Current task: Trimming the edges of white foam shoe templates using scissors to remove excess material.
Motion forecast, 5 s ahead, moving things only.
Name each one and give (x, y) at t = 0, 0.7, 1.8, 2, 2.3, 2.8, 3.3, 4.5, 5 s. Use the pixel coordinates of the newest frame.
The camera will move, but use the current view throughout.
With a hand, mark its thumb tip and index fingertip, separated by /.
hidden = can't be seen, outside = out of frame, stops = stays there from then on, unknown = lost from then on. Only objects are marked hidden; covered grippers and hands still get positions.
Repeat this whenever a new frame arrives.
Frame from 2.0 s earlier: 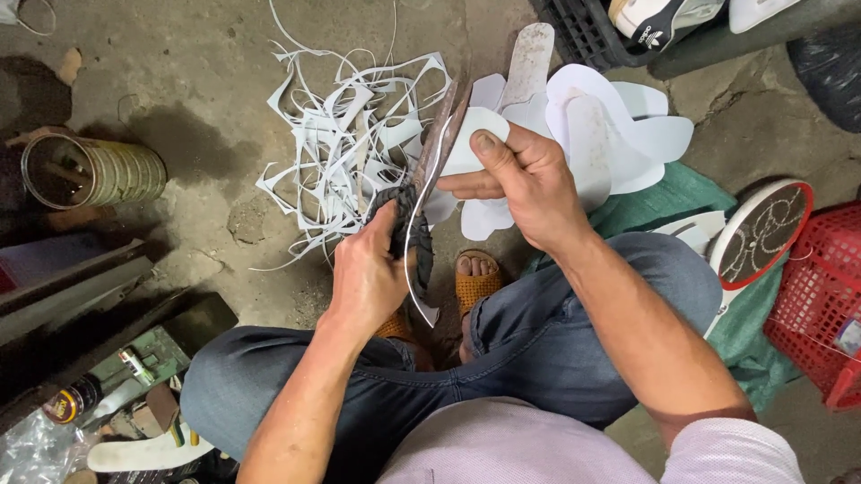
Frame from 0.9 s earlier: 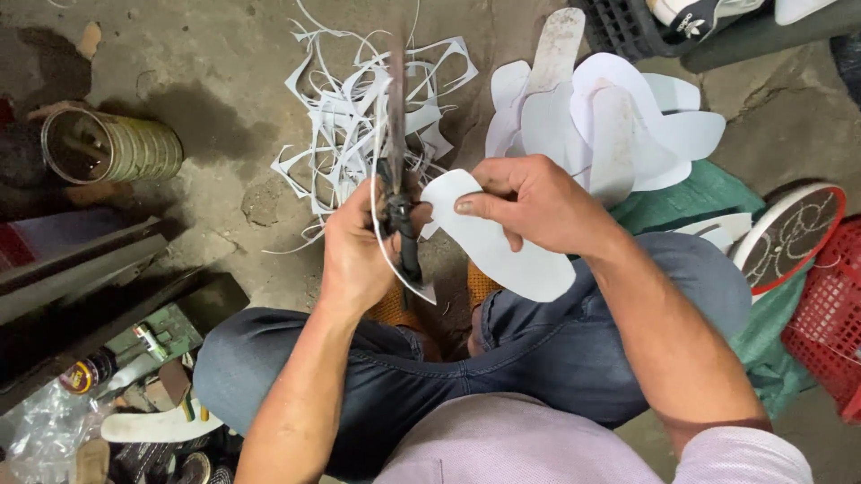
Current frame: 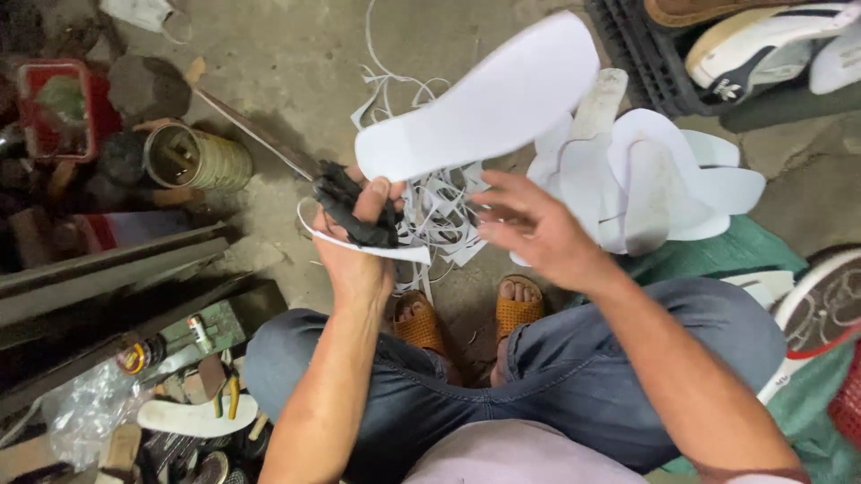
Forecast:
large scissors with black wrapped handles: (307, 175) (450, 191) (456, 200) (437, 195) (441, 188) (451, 197) (441, 185) (422, 178) (358, 178)
rounded white foam insole: (482, 105) (619, 113) (654, 93) (570, 127) (561, 129) (559, 116) (555, 118) (500, 122) (466, 82)
thin white foam offcut strip: (357, 247) (434, 276) (419, 271) (417, 265) (413, 253) (422, 252) (413, 252) (464, 210) hidden
left hand: (387, 183)/(373, 169) (484, 233)/(483, 222) (480, 254)/(465, 220) (472, 231)/(454, 223) (467, 231)/(462, 210) (478, 237)/(472, 210) (450, 237)/(458, 210) (421, 220)/(413, 193) (388, 197)/(376, 175)
right hand: (479, 234)/(480, 173) (578, 165)/(566, 166) (616, 143)/(617, 122) (527, 190)/(529, 185) (563, 165)/(574, 181) (526, 187)/(532, 209) (526, 193)/(523, 198) (482, 246)/(475, 241) (487, 225)/(516, 161)

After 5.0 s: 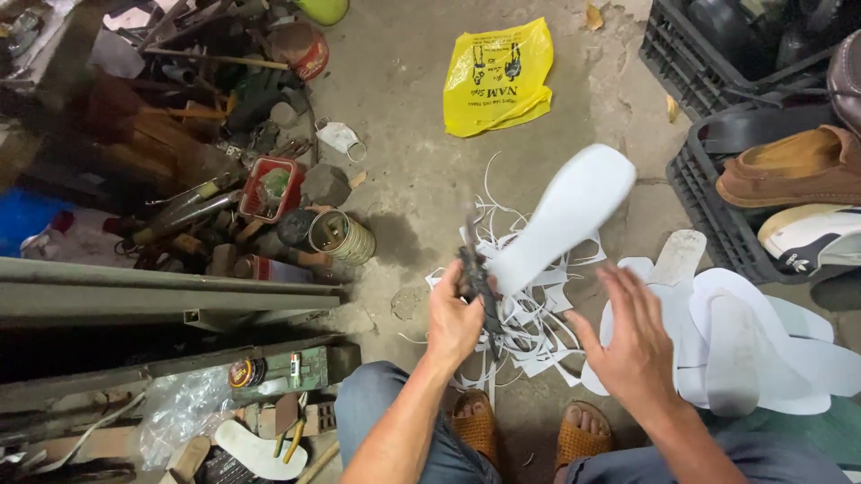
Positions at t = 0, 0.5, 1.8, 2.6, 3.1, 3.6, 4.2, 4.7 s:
large scissors with black wrapped handles: (474, 262) (529, 290) (409, 249) (389, 251) (397, 288) (379, 279) (437, 300) (452, 298)
rounded white foam insole: (562, 218) (577, 352) (522, 304) (574, 320) stops
left hand: (493, 280)/(486, 263) (508, 319)/(520, 304) (449, 261)/(439, 248) (433, 261)/(425, 257) (426, 316)/(420, 312) (382, 294)/(385, 305) (461, 327)/(454, 327) (473, 321)/(471, 322)
right hand: (568, 320)/(600, 272) (556, 343)/(559, 324) (588, 324)/(572, 308) (633, 291)/(664, 261) (828, 354)/(832, 327) outside outside outside

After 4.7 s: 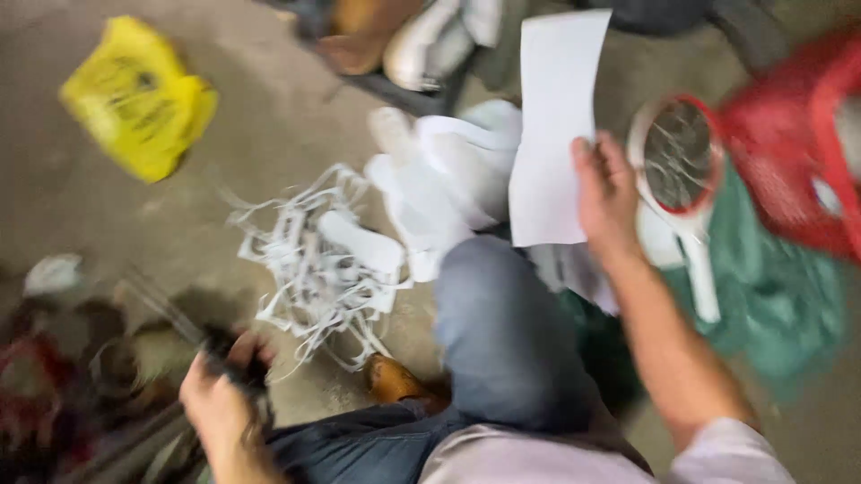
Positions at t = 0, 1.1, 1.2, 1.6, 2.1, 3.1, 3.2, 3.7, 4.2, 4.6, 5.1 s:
large scissors with black wrapped handles: (202, 343) (228, 281) (226, 286) (238, 280) (216, 296) (216, 292) (215, 293) (257, 290) (269, 287) stops
square-ended white foam template: (556, 132) (303, 221) (298, 209) (299, 205) (247, 220) (268, 194) (267, 195) (346, 66) (345, 76) (325, 89) (327, 84)
left hand: (242, 340)/(243, 342) (266, 297)/(259, 283) (269, 290)/(262, 279) (284, 296)/(276, 291) (266, 284)/(254, 284) (268, 291)/(251, 282) (267, 293)/(250, 284) (305, 302)/(291, 295) (304, 303)/(296, 283) (304, 305)/(298, 285) (297, 303)/(303, 290)
right hand: (573, 144)/(569, 147) (315, 142)/(317, 123) (325, 138)/(327, 123) (326, 141)/(334, 119) (301, 244)/(287, 216) (308, 268)/(274, 203) (312, 272)/(278, 202) (337, 204)/(335, 113) (325, 202)/(325, 106) (307, 202)/(311, 104) (290, 197)/(305, 94)

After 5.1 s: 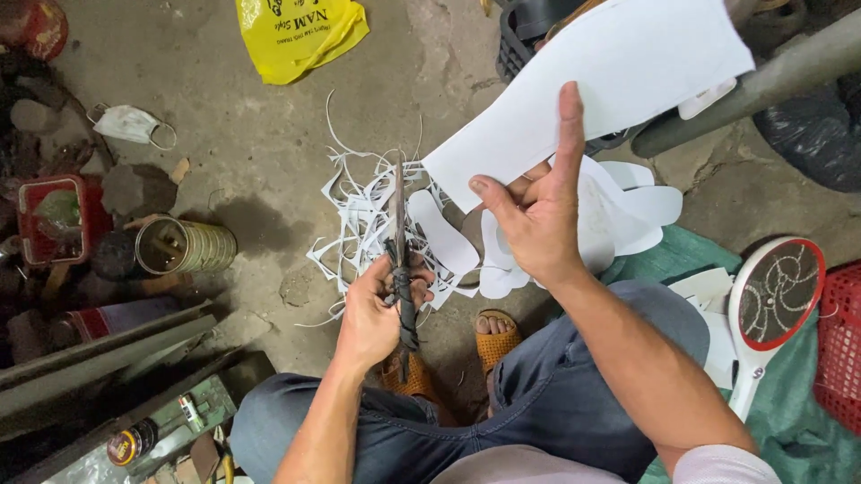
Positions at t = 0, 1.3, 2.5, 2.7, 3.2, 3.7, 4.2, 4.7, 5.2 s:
large scissors with black wrapped handles: (400, 253) (345, 236) (419, 247) (422, 253) (422, 249) (398, 246) (385, 237) (363, 243) (404, 250)
square-ended white foam template: (585, 97) (463, 139) (481, 174) (480, 180) (479, 179) (457, 196) (455, 202) (419, 221) (464, 194)
left hand: (420, 280)/(421, 268) (400, 263)/(384, 244) (419, 300)/(405, 253) (423, 304)/(407, 255) (428, 305)/(405, 251) (430, 280)/(420, 251) (405, 266)/(399, 237) (392, 257)/(383, 251) (409, 279)/(409, 250)
right hand: (475, 181)/(568, 99) (434, 243)/(452, 145) (484, 183)/(507, 108) (479, 188)/(495, 114) (484, 192)/(488, 123) (452, 214)/(467, 148) (460, 213)/(463, 151) (443, 221)/(472, 143) (497, 164)/(492, 220)

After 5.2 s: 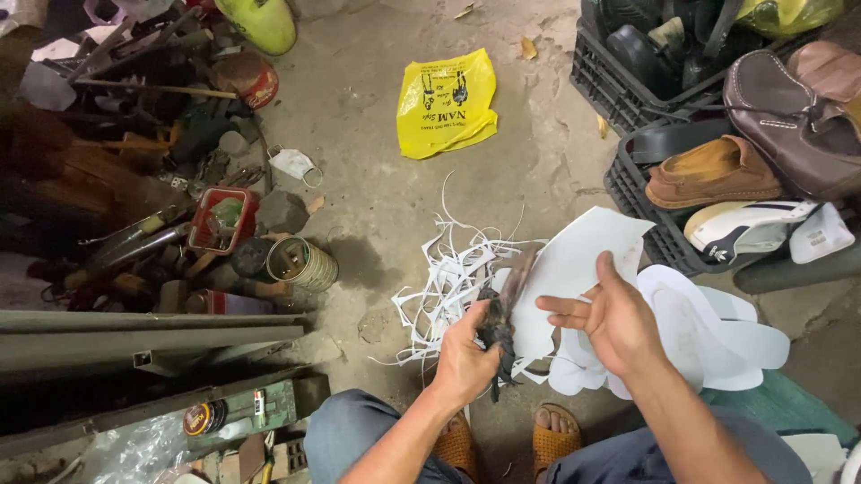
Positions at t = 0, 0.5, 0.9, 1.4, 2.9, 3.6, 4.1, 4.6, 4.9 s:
large scissors with black wrapped handles: (503, 309) (484, 295) (482, 294) (472, 294) (476, 294) (496, 306) (501, 310) (480, 300) (480, 301)
square-ended white foam template: (568, 276) (561, 287) (529, 321) (550, 295) (542, 312) (599, 265) (603, 261) (548, 316) (539, 324)
left hand: (501, 337)/(509, 310) (508, 320)/(497, 300) (505, 314)/(494, 302) (510, 320)/(494, 304) (510, 325)/(495, 300) (507, 341)/(498, 328) (496, 352)/(494, 328) (506, 325)/(497, 305) (500, 322)/(492, 318)
right hand: (604, 257)/(590, 304) (585, 262)/(569, 290) (545, 288)/(538, 312) (576, 268)/(555, 278) (562, 276)/(553, 305) (655, 243)/(626, 269) (663, 242)/(637, 272) (571, 272)/(558, 301) (548, 286)/(551, 307)

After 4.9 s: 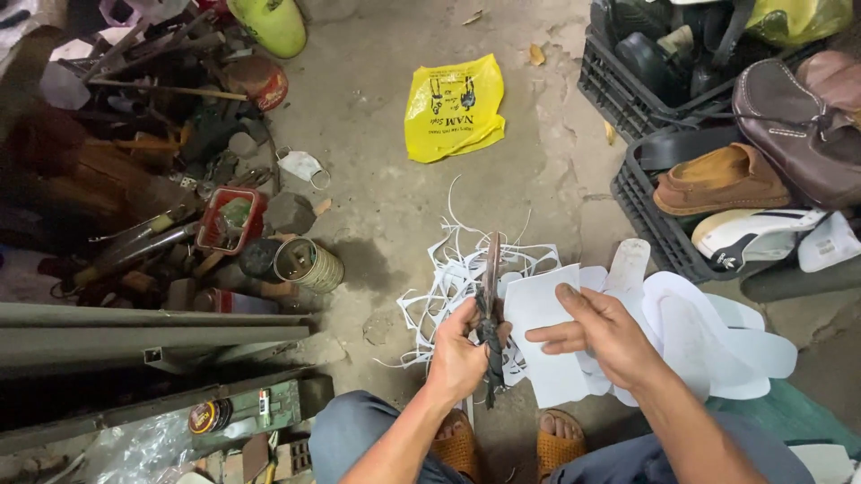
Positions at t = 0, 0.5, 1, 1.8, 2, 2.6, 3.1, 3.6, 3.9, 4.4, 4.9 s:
large scissors with black wrapped handles: (488, 302) (483, 303) (482, 302) (495, 308) (515, 319) (514, 322) (520, 317) stops
square-ended white foam template: (546, 327) (548, 320) (555, 316) (587, 275) (596, 274) (588, 289) (588, 292) (581, 293) stops
left hand: (508, 324)/(500, 320) (505, 320)/(500, 309) (510, 323)/(501, 305) (519, 340)/(507, 323) (517, 353)/(509, 336) (500, 360)/(500, 324) (512, 369)/(508, 330) (511, 371)/(507, 328) (512, 370)/(505, 325) (515, 362)/(498, 313) (513, 363)/(498, 313)
right hand: (556, 289)/(558, 310) (566, 285)/(575, 312) (578, 276)/(589, 311) (640, 257)/(608, 268) (654, 255)/(616, 280) (628, 256)/(605, 279) (623, 260)/(608, 286) (619, 256)/(603, 282) (615, 254)/(594, 272) stops

